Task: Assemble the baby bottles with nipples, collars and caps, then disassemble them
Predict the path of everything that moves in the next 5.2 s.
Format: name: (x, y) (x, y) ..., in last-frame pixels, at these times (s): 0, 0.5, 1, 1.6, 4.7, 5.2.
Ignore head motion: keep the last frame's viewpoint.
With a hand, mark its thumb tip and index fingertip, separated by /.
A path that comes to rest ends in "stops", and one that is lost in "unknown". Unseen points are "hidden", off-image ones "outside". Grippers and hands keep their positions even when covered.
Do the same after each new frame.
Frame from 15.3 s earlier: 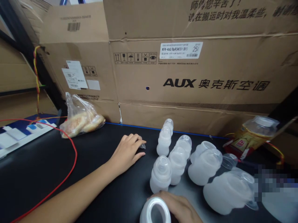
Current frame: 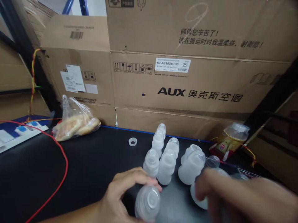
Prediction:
frosted baby bottle: (144, 209) (152, 216) (152, 219) (156, 218) (137, 153) (137, 153)
translucent screw collar: (147, 204) (156, 210) (157, 215) (160, 212) (138, 143) (138, 143)
clear silicone nipple: (152, 199) (160, 200) (162, 209) (165, 204) (139, 137) (139, 137)
clear dome cap: (150, 200) (159, 203) (161, 210) (163, 206) (139, 138) (139, 138)
frosted baby bottle: (260, 195) (260, 195) (260, 195) (260, 195) hidden (155, 221)
translucent screw collar: (133, 142) (133, 142) (133, 142) (133, 142) (128, 141) (119, 126)
left hand: outside/(158, 186) outside/(165, 197) outside/(164, 207) outside/(170, 190) (132, 144)/(131, 140) (122, 128)/(118, 117)

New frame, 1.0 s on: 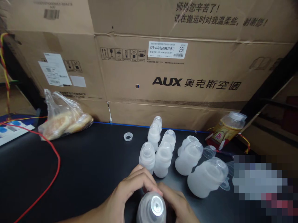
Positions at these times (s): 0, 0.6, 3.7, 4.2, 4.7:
frosted baby bottle: (148, 215) (151, 213) (131, 149) stops
translucent screw collar: (152, 211) (155, 209) (132, 138) stops
clear silicone nipple: (157, 206) (160, 201) (132, 132) stops
clear dome cap: (156, 207) (158, 203) (132, 133) stops
frosted baby bottle: (258, 182) (258, 182) hidden (151, 217) hidden
translucent screw collar: (128, 136) (128, 136) (122, 137) (110, 121) (135, 195)
left hand: outside/(159, 205) outside/(165, 187) (127, 139)/(126, 135) (112, 123)/(108, 111) outside/(138, 190)
right hand: outside/(155, 209) outside/(152, 203) unknown

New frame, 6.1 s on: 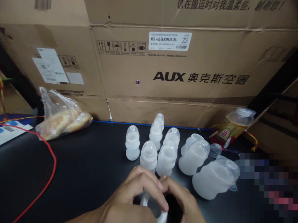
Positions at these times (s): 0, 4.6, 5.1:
frosted baby bottle: (155, 213) outside (152, 212)
translucent screw collar: (153, 203) (155, 212) (155, 200)
left hand: (162, 221)/(163, 209) outside/(159, 198) outside/(162, 193)

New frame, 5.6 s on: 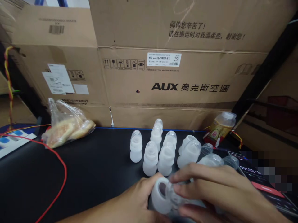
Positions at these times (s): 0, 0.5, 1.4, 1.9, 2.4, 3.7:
translucent screw collar: (162, 191) (163, 194) (162, 197) stops
clear silicone nipple: (174, 193) (163, 174) (163, 183) stops
left hand: outside/(174, 195) outside/(173, 188) (167, 222)/(171, 195) outside/(168, 189) outside/(171, 190) outside/(162, 189)
right hand: (169, 206)/(169, 201) (169, 193)/(166, 188) (164, 203)/(164, 193) (152, 199)/(156, 189) (165, 202)/(167, 194) (160, 213)/(165, 198)

